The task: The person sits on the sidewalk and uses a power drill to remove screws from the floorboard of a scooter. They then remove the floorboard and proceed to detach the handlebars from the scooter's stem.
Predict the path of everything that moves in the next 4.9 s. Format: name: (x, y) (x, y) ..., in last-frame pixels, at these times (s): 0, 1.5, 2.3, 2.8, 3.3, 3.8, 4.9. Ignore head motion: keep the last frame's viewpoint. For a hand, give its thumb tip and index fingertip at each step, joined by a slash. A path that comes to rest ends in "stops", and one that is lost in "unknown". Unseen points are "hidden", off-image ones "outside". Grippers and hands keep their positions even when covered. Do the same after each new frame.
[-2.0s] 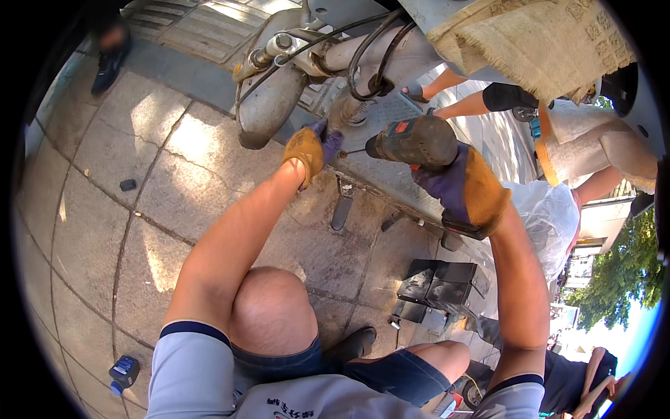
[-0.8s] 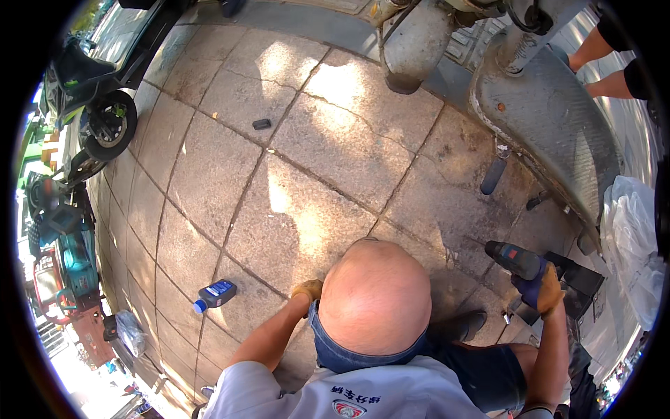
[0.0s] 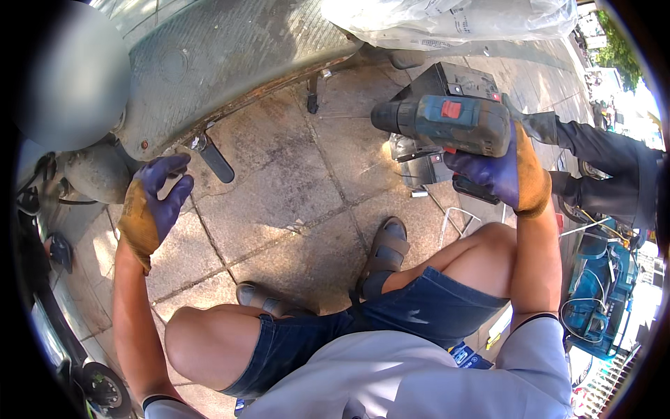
cordless power drill: (452, 124) (394, 287) (330, 229) (336, 217) (378, 210) (484, 227) (482, 219)
left hand: (185, 183)/(184, 160) (237, 14)/outside outside (171, 87)/(164, 90) (174, 73)/(163, 82) (192, 72)/(188, 75) (304, 102)/(303, 90)
right hand: (452, 162)/(449, 125) (408, 302)/(402, 266) (320, 241)/(324, 230) (322, 233)/(327, 214) (364, 240)/(363, 207) (464, 276)/(466, 237) (468, 261)/(486, 189)

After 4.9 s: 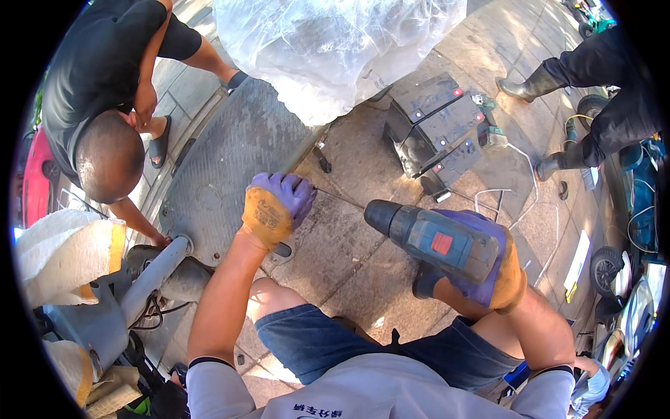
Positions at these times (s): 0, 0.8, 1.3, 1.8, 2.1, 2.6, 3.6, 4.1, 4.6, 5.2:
cordless power drill: (442, 241) (398, 104) (389, 100) (391, 94) (379, 91) (376, 95) (369, 133) (376, 163) (375, 156) (329, 168)
small metal screw: hidden hidden hidden hidden hidden hidden hidden (159, 114) (228, 164) (228, 187)
left hand: (308, 195)/(303, 188) (322, 124)/(317, 103) (321, 130)/(314, 113) (327, 129)/(305, 123) (325, 125)/(308, 107) (325, 122)/(317, 102) (194, 134)/(189, 130) (153, 126)/(165, 112) (227, 166)/(232, 153) (230, 195)/(231, 180)
right hand: (443, 271)/(435, 221) (399, 131)/(392, 113) (388, 126)/(387, 119) (381, 116)/(381, 106) (366, 109)/(370, 103) (366, 113)/(372, 110) (373, 152)/(364, 133) (380, 193)/(369, 170) (378, 211)/(362, 170) (343, 220)/(320, 180)

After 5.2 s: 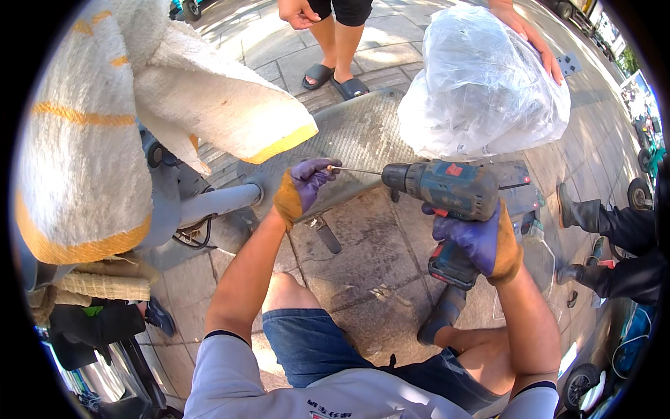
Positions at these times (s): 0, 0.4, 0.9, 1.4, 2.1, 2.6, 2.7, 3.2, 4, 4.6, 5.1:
cordless power drill: (450, 189) (431, 191) (350, 148) (345, 142) (366, 149) (331, 151) (316, 136) (294, 121) (306, 132) (400, 165) (393, 166)
small metal screw: (331, 168) (323, 178) (277, 155) (281, 157) (276, 163) (271, 155) (262, 150) hidden hidden hidden hidden
left hand: (329, 175)/(337, 163) (319, 181)/(329, 172) (281, 159)/(281, 150) (274, 160)/(275, 150) (274, 164)/(281, 151) (271, 151)/(270, 144) (263, 150)/(262, 145) (271, 139)/(273, 135) (293, 156)/(271, 150) (293, 163)/(268, 149) (279, 164)/(253, 157)
right hand: (444, 228)/(437, 194) (428, 224)/(422, 198) (354, 179)/(346, 162) (352, 170)/(341, 154) (368, 180)/(360, 159) (339, 172)/(327, 153) (327, 167)/(316, 149) (300, 142)/(293, 125) (316, 152)/(312, 140) (399, 194)/(391, 178) (396, 190)/(389, 178)

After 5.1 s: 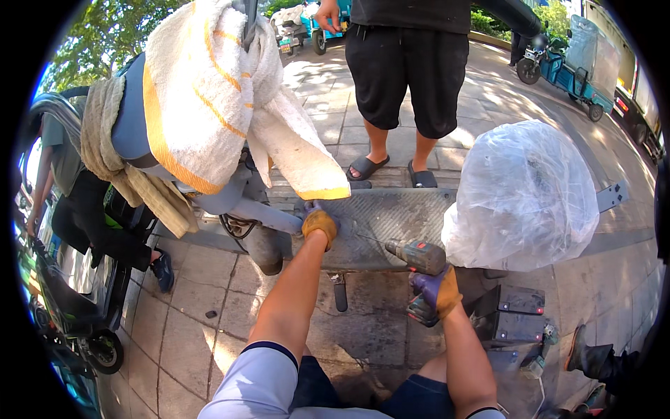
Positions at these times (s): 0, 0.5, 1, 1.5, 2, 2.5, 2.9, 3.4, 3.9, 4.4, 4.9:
cordless power drill: (421, 257) (427, 259) (422, 256) (372, 215) (344, 202) (347, 198) (338, 198) (346, 198) (344, 186) (313, 174) (314, 174)
left hand: (334, 216)/(316, 200) (332, 221)/(326, 212) (334, 218)/(318, 203) (338, 227)/(333, 211) (345, 228)/(340, 210) (348, 229)/(341, 211) (348, 228)/(342, 211) (349, 228)/(346, 213) (351, 231)/(345, 213) (350, 229)/(341, 210) (342, 229)/(339, 212)
right hand: (414, 278)/(414, 266) (419, 277)/(418, 265) (415, 276)/(414, 266) (367, 241)/(366, 229) (343, 226)/(341, 214) (344, 223)/(344, 211) (336, 218)/(336, 209) (345, 217)/(344, 209) (345, 207)/(342, 200) (309, 191)/(315, 187) (313, 189)/(314, 184)

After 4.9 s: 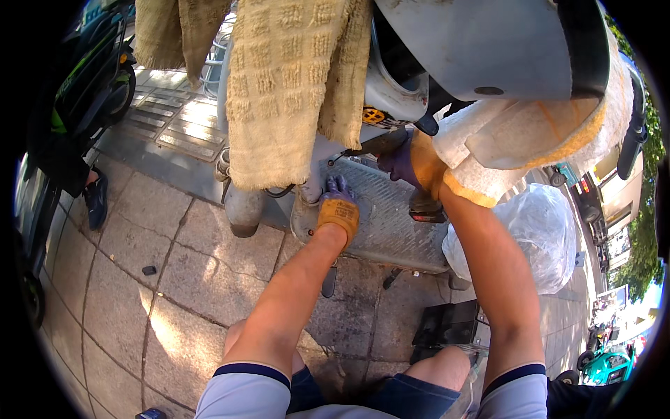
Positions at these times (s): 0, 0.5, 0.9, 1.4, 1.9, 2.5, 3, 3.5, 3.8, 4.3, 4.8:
cordless power drill: (387, 146) (404, 136) (391, 163) (399, 144) (391, 148) (390, 148) (406, 158) (403, 146) (411, 149) (382, 146) (403, 162)
left hand: (349, 206)/(347, 186) (353, 208)/(349, 187) (352, 207)/(350, 187) (350, 207)/(349, 187) (354, 208)/(350, 186) (353, 206)/(349, 185) (352, 209)/(351, 188) (347, 213)/(341, 200) (326, 197)/(307, 193) (327, 193)/(312, 177) (312, 204)/(315, 178)
right hand: (383, 163)/(378, 155) (396, 152)/(400, 155) (397, 176)/(396, 157) (387, 153)/(389, 157) (389, 153)/(391, 151) (384, 154)/(385, 149) (387, 150)/(387, 149) (380, 145)/(380, 145) (386, 145)/(387, 145) (379, 150)/(380, 148) (379, 155)/(381, 152)

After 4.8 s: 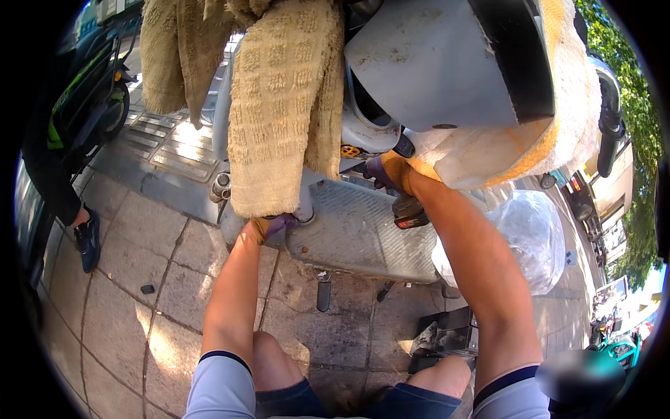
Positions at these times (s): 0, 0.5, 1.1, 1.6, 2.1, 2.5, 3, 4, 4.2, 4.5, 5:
cordless power drill: (377, 173) (375, 173) (385, 172) (392, 177) (389, 179) (383, 177) (345, 155) (464, 297) (475, 306) (483, 310) (468, 302)
small metal screw: hidden hidden hidden hidden hidden hidden (304, 173) (323, 187) (323, 187) (323, 187) hidden
right hand: (353, 167)/(355, 164) (347, 165)/(350, 162) (367, 166)/(368, 165) (371, 163)/(372, 164) (368, 166)/(369, 167) (366, 168)/(368, 169) (349, 173)/(348, 164) (456, 311)/(458, 293) (463, 321)/(465, 304) (469, 325)/(471, 309) (457, 319)/(461, 300)

